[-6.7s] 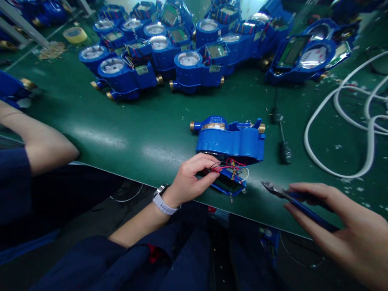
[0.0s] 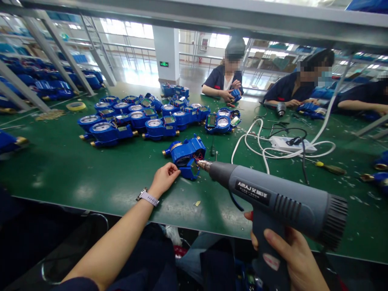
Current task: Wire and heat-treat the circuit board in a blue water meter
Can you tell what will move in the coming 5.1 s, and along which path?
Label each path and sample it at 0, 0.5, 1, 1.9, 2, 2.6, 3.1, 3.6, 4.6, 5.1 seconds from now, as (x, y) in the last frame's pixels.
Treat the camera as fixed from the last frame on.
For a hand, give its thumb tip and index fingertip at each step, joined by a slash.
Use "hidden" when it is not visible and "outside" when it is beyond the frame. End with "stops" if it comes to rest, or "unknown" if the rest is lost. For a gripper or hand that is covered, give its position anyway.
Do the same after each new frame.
gray heat gun: (276, 200) (271, 199) (272, 196) (271, 197) (271, 197) (271, 198) (269, 197) (284, 195) (378, 211) (353, 194)
left hand: (180, 171)/(177, 172) (180, 171)/(177, 173) (179, 171)/(177, 173) (180, 171)/(177, 173) (180, 171)/(177, 173) (180, 171)/(176, 173) (179, 171)/(176, 173) (180, 171)/(176, 173) (197, 179)/(190, 162) (200, 178)/(195, 166)
right hand: (262, 226)/(253, 216) (258, 222)/(248, 214) (258, 222)/(250, 213) (258, 221)/(249, 214) (258, 221)/(250, 214) (258, 221)/(250, 215) (256, 222)/(249, 215) (266, 222)/(257, 212) (360, 207)/(357, 214) (258, 192)/(259, 182)

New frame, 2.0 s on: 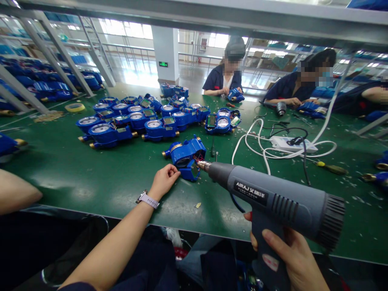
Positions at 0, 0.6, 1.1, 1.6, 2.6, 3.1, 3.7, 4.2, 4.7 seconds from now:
circuit board with LCD in blue frame: (189, 171) (188, 172) (188, 172) (190, 171) (192, 171) (195, 171) (186, 188) (185, 190) (185, 191)
gray heat gun: (274, 201) (274, 202) (272, 201) (287, 198) (382, 213) (357, 196) (357, 196) hidden hidden
dark green-handled screwdriver: hidden hidden hidden hidden (217, 169) (217, 169) (218, 175) (196, 209) (196, 208)
left hand: (180, 172)/(177, 174) (180, 172)/(177, 174) (179, 173)/(177, 174) (180, 173)/(176, 175) (198, 180)/(190, 163) (201, 179)/(196, 167) (188, 196)/(188, 177) (186, 201)/(186, 178) (188, 203)/(186, 179)
right hand: (260, 224)/(251, 217) (260, 225)/(251, 218) (258, 225)/(250, 218) (269, 225)/(258, 214) (363, 209)/(360, 215) (260, 193)/(260, 183) (221, 179)/(218, 175) (197, 219)/(190, 204) (201, 218)/(188, 205)

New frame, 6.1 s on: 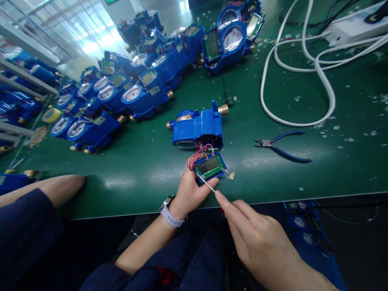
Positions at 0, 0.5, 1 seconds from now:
dark green-handled screwdriver: (222, 200) (239, 200) (259, 168)
left hand: (217, 180)/(204, 155) (209, 186)/(206, 159) (204, 176)/(202, 156)
right hand: (235, 213)/(215, 195) (245, 204)/(223, 190) (252, 178)/(247, 168)

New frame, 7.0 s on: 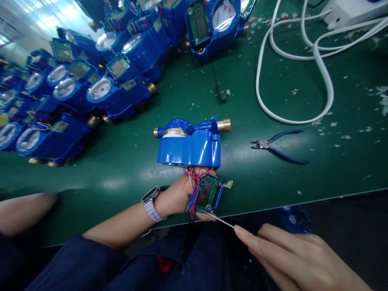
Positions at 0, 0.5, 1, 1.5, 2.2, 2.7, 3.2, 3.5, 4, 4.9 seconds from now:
circuit board with LCD in blue frame: (207, 193) (207, 193) (207, 193) (208, 194) (206, 198) (207, 200) (208, 198) (209, 199) (206, 204) (205, 199)
dark green-handled screwdriver: (241, 232) (242, 232) (241, 233) (248, 238) (244, 234) (243, 236) (236, 235) (234, 234) (225, 233) (210, 230)
left hand: (214, 224)/(217, 184) (211, 221)/(216, 181) (212, 221)/(217, 179) (212, 227)/(220, 181) (207, 236)/(219, 187) (214, 235)/(220, 191) (211, 235)/(219, 182) (196, 250)/(219, 178) (169, 191)/(209, 178) (176, 186)/(206, 176)
right hand: (277, 248)/(239, 231) (266, 246)/(234, 229) (263, 248)/(230, 228) (248, 239)/(229, 230) (287, 247)/(237, 233) (276, 253)/(234, 234) (253, 246)/(229, 230) (253, 245)/(227, 229) (223, 234)/(195, 211) (209, 236)/(193, 210)

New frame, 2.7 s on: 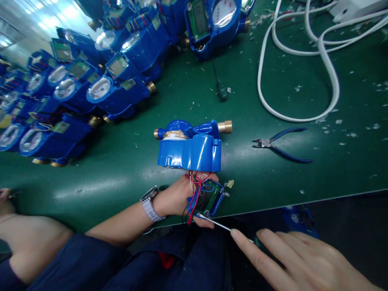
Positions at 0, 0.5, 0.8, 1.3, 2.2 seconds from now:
dark green-handled screwdriver: (244, 237) (237, 235) (235, 234) (226, 233) (211, 230)
left hand: (214, 235)/(221, 190) (212, 235)/(220, 182) (196, 250)/(220, 178) (169, 191)/(210, 177) (176, 186)/(206, 176)
right hand: (278, 254)/(235, 235) (254, 247)/(230, 231) (254, 245)/(228, 229) (224, 234)/(196, 211) (209, 236)/(194, 210)

